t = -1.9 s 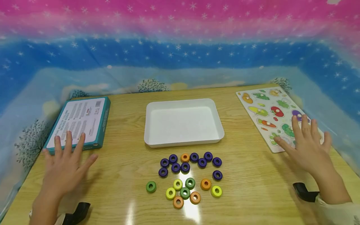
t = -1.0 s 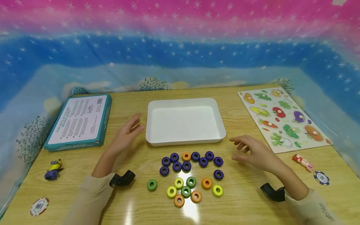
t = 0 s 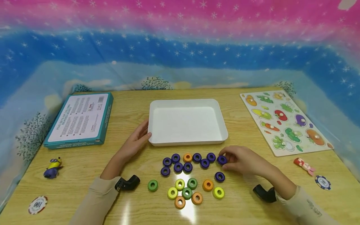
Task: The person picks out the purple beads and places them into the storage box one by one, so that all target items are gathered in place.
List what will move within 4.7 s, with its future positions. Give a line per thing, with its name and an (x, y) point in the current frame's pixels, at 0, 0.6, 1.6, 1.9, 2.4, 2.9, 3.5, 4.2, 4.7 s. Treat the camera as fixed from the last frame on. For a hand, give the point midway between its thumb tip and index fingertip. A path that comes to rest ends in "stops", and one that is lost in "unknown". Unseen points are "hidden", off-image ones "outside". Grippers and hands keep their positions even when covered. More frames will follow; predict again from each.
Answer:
purple ring bead: (222, 161) (218, 131) (207, 136) stops
purple ring bead: (211, 157) (211, 157) (211, 157) (211, 157) (211, 157) (212, 159) (213, 129) (206, 123) (205, 125)
right hand: (222, 161) (218, 133) (209, 131) (215, 137) (213, 158) (212, 161) (212, 131) (206, 125) (206, 126)

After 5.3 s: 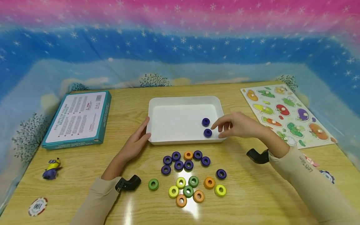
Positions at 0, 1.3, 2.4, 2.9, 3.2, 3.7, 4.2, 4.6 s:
purple ring bead: (221, 174) (217, 138) (204, 112) stops
right hand: (216, 133) (218, 139) (205, 114) (206, 114) (209, 111) (209, 134) (208, 162) (205, 165)

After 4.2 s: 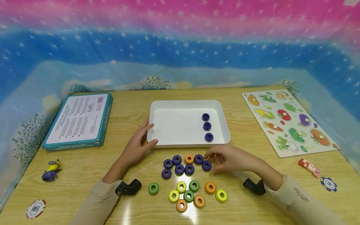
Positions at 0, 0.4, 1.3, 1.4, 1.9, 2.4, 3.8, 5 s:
purple ring bead: (206, 166) (206, 168) (194, 134) stops
purple ring bead: (199, 159) (199, 159) (199, 159) (199, 159) (199, 159) (199, 159) (199, 129) (196, 127)
right hand: (209, 165) (206, 169) (195, 136) (195, 137) (197, 138) (204, 143) (201, 132) (197, 125)

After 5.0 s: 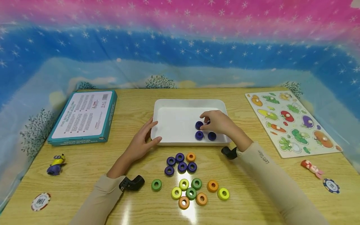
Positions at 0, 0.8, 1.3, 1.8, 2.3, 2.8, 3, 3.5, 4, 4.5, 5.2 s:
purple ring bead: (192, 167) (192, 167) (193, 169) (197, 158) (201, 121) (201, 116) stops
right hand: (201, 124) (197, 163) (194, 169) (197, 158) (202, 121) (201, 116) (200, 116) (201, 114) (194, 134) (189, 165) (186, 172)

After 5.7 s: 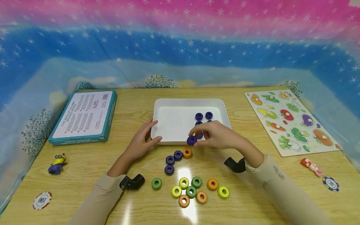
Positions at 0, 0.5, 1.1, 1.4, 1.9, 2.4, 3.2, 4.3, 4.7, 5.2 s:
purple ring bead: (192, 140) (187, 134) stops
purple ring bead: (178, 155) (178, 155) (178, 155) (178, 155) (178, 155) (178, 155) (182, 144) (187, 125) stops
right hand: (193, 142) (188, 134) (188, 135) (187, 135) (191, 137) (179, 156) (183, 144) (188, 125) (189, 126) (175, 156)

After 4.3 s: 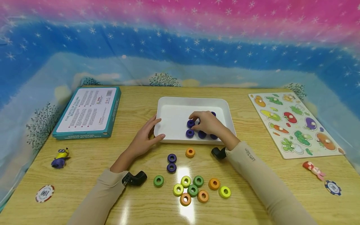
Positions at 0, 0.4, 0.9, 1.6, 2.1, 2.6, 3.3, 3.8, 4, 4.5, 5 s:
purple ring bead: (172, 159) (172, 159) (172, 159) (173, 157) (191, 121) (195, 114) (192, 116) stops
purple ring bead: (172, 168) (172, 168) (172, 168) (172, 168) (172, 168) (172, 168) (172, 168) (172, 168) (172, 168) (172, 169) (178, 136)
right hand: (191, 124) (193, 126) (178, 154) (175, 159) (191, 123) (195, 114) (194, 113) (184, 138) (179, 156) (172, 172) (178, 138)

